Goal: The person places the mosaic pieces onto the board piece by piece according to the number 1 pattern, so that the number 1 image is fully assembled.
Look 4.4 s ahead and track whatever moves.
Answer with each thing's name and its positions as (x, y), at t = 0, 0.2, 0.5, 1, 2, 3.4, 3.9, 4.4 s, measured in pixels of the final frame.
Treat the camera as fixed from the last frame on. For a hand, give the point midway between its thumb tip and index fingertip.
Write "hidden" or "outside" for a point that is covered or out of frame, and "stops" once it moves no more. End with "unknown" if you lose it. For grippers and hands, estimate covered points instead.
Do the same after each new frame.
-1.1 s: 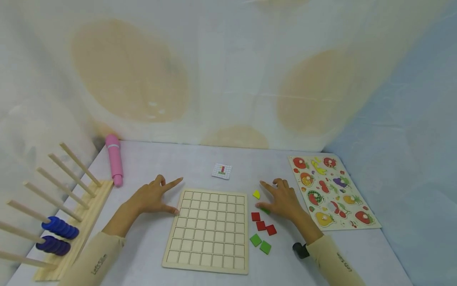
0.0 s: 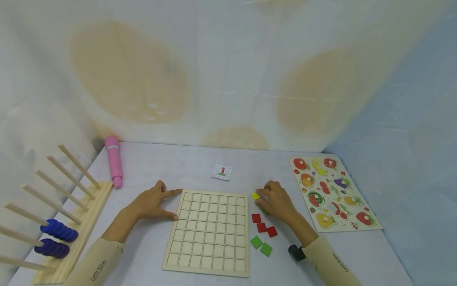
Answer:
yellow mosaic piece: (256, 196) (255, 196) (254, 197) (255, 198) (247, 199) (220, 204) (208, 205) (205, 206)
right hand: (257, 197) (257, 197) (257, 197) (259, 198) (251, 201) (224, 206) (211, 206) (208, 206)

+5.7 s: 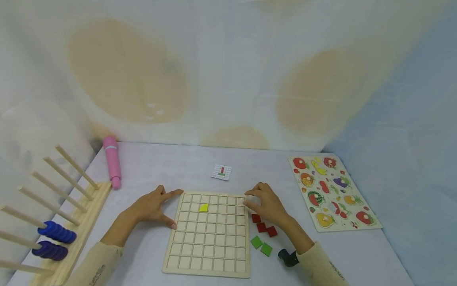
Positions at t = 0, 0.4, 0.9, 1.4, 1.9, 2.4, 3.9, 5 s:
red square mosaic piece: (256, 218) (256, 218) (256, 218) (256, 218) (253, 217) (241, 215) (214, 209) (213, 209)
right hand: (245, 200) (259, 207) (255, 217) (258, 220) (254, 220) (242, 217) (215, 210) (246, 219)

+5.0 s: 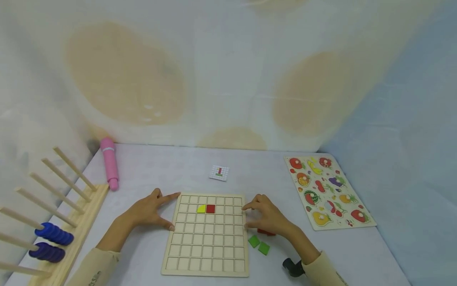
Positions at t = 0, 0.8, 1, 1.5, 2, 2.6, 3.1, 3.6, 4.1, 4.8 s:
red square mosaic piece: (261, 231) (261, 231) (261, 231) (261, 228) (259, 227) (242, 224) (231, 222) (217, 219) (211, 217) (210, 218)
right hand: (244, 218) (260, 229) (261, 230) (263, 230) (260, 228) (244, 226) (233, 224) (219, 221) (214, 218) (213, 218)

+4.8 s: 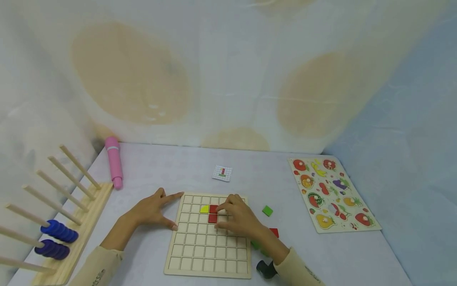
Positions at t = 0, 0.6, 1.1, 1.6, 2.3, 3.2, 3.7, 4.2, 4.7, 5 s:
red square mosaic piece: (274, 232) (274, 232) (274, 232) (274, 232) (275, 234) (261, 232) (248, 233) (233, 232) (220, 231) (215, 230)
right hand: (216, 219) (242, 226) (257, 230) (270, 233) (274, 235) (260, 234) (247, 234) (233, 234) (220, 232) (215, 230)

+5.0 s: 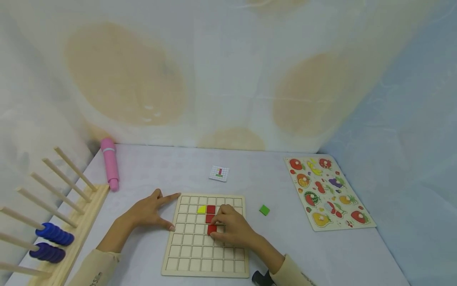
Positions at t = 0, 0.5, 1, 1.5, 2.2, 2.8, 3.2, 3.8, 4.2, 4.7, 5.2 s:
green square mosaic piece: (254, 242) (254, 242) (254, 242) (254, 242) (254, 242) (254, 242) (254, 242) (245, 240) (233, 241) (215, 241) (203, 239)
right hand: (212, 230) (210, 230) (213, 229) (237, 230) (252, 239) (255, 243) (256, 244) (247, 243) (235, 243) (217, 242) (206, 241)

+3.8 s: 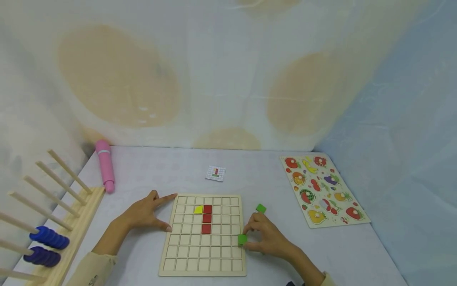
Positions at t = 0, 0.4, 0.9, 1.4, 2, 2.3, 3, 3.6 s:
green square mosaic piece: (242, 239) (230, 240) (212, 240) (200, 239) (195, 239) stops
right hand: (244, 242) (232, 243) (214, 242) (203, 241) (198, 242) (207, 233) (249, 216) (262, 211)

